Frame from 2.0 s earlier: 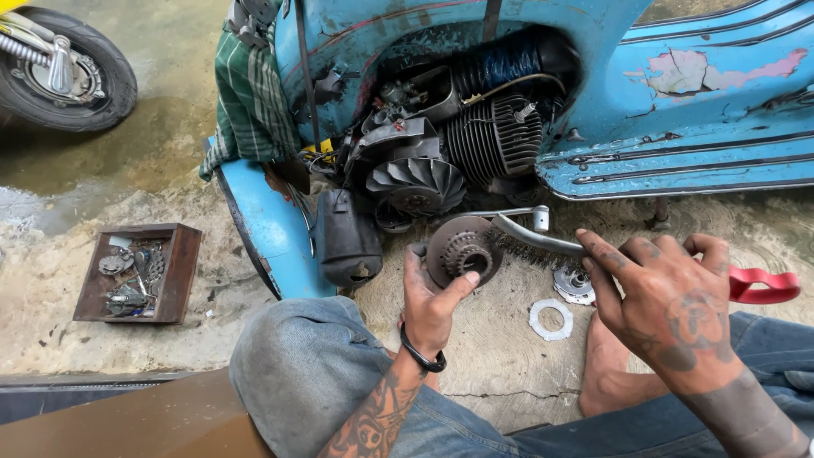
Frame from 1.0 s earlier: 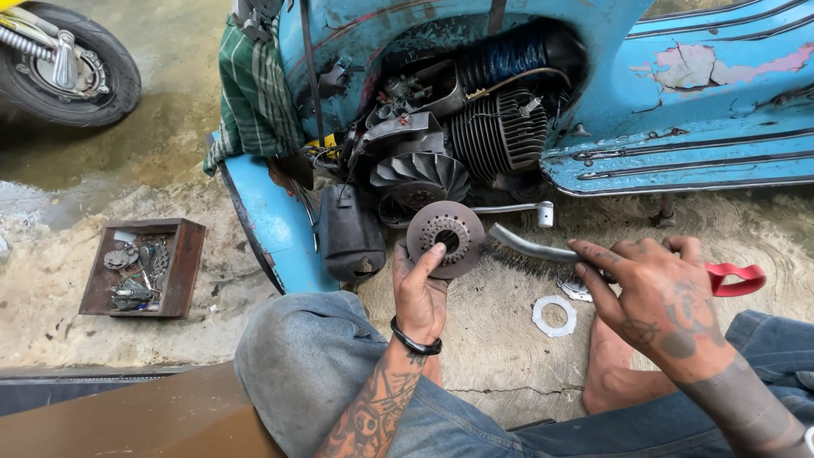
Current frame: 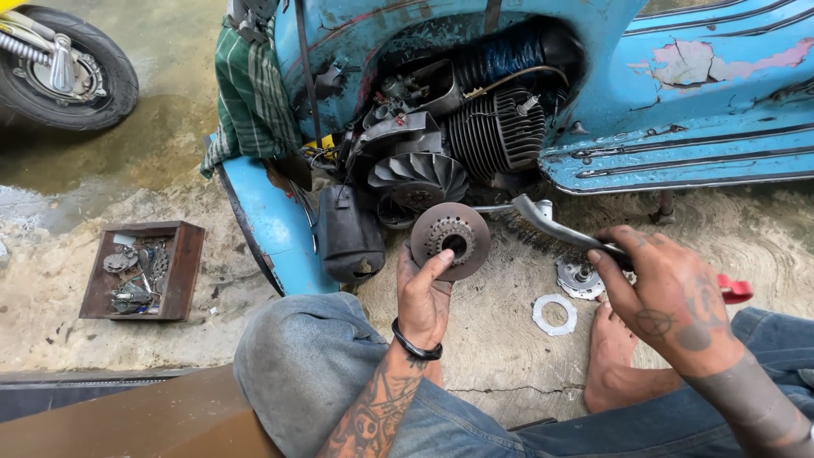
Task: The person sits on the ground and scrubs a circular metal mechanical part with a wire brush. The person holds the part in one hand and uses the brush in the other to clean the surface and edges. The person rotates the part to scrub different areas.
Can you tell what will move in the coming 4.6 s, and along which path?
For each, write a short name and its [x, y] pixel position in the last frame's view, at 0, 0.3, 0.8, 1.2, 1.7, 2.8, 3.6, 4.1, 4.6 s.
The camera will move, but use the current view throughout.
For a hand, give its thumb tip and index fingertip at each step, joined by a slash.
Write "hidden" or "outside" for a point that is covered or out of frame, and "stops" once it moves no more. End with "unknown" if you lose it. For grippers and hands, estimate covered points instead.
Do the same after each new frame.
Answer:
round metal clutch plate with gear hub: [450, 240] [436, 235] [438, 235] [442, 237] [443, 236] [448, 239] [444, 240] [427, 238] [432, 241]
wire brush with red handle: [618, 253] [606, 261] [590, 268] [593, 268] [609, 256] [606, 263] [620, 256] [584, 290] [575, 296]
left hand: [444, 253]/[427, 228] [429, 244]/[410, 221] [422, 244]/[411, 221] [426, 244]/[416, 221] [428, 245]/[420, 221] [435, 249]/[425, 223] [433, 247]/[424, 226] [416, 247]/[400, 228] [422, 250]/[403, 228]
right hand: [593, 259]/[598, 240] [586, 264]/[589, 248] [573, 275]/[556, 263] [578, 271]/[554, 260] [590, 261]/[560, 253] [583, 264]/[558, 260] [586, 259]/[570, 247] [556, 289]/[546, 264] [546, 300]/[530, 265]

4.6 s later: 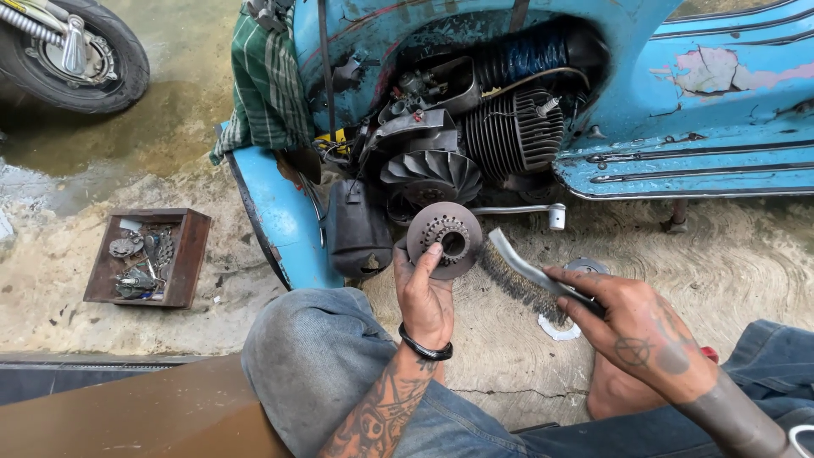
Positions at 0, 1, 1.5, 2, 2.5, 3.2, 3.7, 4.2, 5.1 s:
round metal clutch plate with gear hub: [445, 240] [449, 243] [448, 244] [449, 244] [456, 248] [493, 266] [509, 277] [514, 278] [512, 261]
wire brush with red handle: [590, 303] [597, 308] [594, 306] [592, 310] [605, 304] [605, 274] [634, 247] [616, 235] [629, 239]
left hand: [435, 249]/[416, 226] [438, 250]/[416, 225] [436, 250]/[413, 224] [437, 251]/[414, 227] [441, 252]/[425, 229] [492, 270]/[478, 244] [509, 280]/[500, 257] [527, 289]/[508, 256] [509, 292]/[530, 270]
right hand: [560, 305]/[544, 269] [565, 311]/[550, 272] [563, 310]/[548, 271] [560, 312]/[544, 274] [573, 302]/[562, 261] [587, 275]/[576, 238] [612, 249]/[604, 217] [601, 246]/[589, 226] [620, 250]/[609, 222]

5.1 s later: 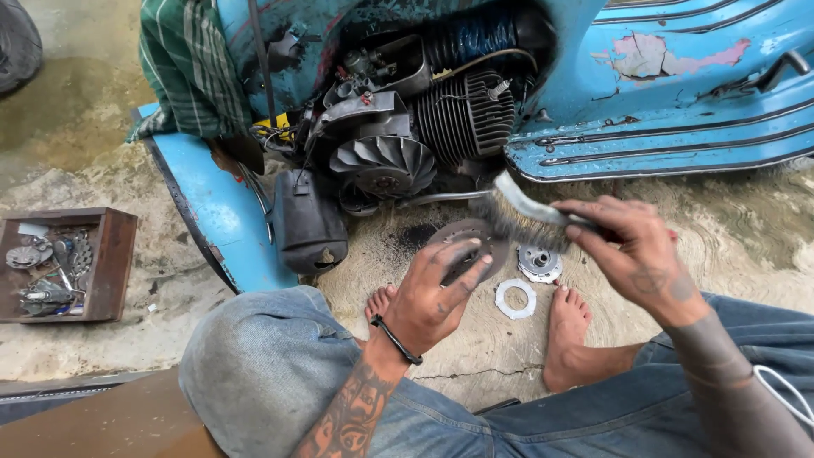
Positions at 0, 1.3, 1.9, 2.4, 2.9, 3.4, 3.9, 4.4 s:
round metal clutch plate with gear hub: [469, 251] [512, 283] [492, 279] [482, 299] [475, 285] [465, 277] [469, 272] [478, 272]
wire brush with red handle: [579, 223] [554, 259] [542, 257] [529, 271] [573, 224] [591, 217] [557, 222] [538, 257]
left hand: [467, 281]/[488, 259] [486, 306]/[536, 317] [510, 316]/[441, 231] [504, 326]/[480, 263] [501, 317]/[480, 270] [497, 290]/[474, 256] [497, 298]/[474, 249] [502, 307]/[481, 245]
right hand: [571, 233]/[560, 206] [568, 254]/[553, 236] [550, 265]/[546, 239] [539, 284]/[529, 259] [560, 243]/[560, 223] [568, 232]/[562, 224] [543, 237]/[535, 229] [527, 267]/[518, 261]

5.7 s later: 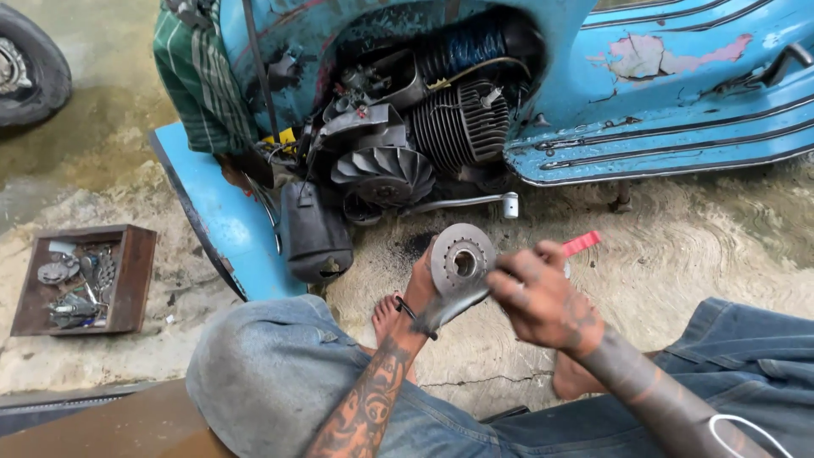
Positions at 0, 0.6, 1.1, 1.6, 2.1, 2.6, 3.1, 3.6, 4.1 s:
round metal clutch plate with gear hub: [463, 262] [441, 257] [426, 254] [434, 248] [453, 264] [456, 274] [452, 271] [458, 271] [462, 270]
wire brush with red handle: [511, 276] [566, 219] [547, 227] [510, 270] [502, 281] [546, 225] [562, 208] [548, 214] [531, 236]
left hand: [478, 280]/[454, 238] [470, 277]/[447, 234] [461, 276]/[438, 232] [463, 263]/[439, 220] [471, 284]/[447, 239] [477, 293]/[447, 241] [475, 287]/[448, 242] [480, 286]/[455, 244] [480, 286]/[457, 246]
right hand: [500, 285]/[493, 277] [537, 232]/[533, 221] [526, 239]/[524, 229] [497, 279]/[485, 271] [495, 286]/[480, 278] [534, 240]/[524, 230] [534, 221]/[531, 211] [529, 228]/[527, 228] [510, 247]/[506, 240]

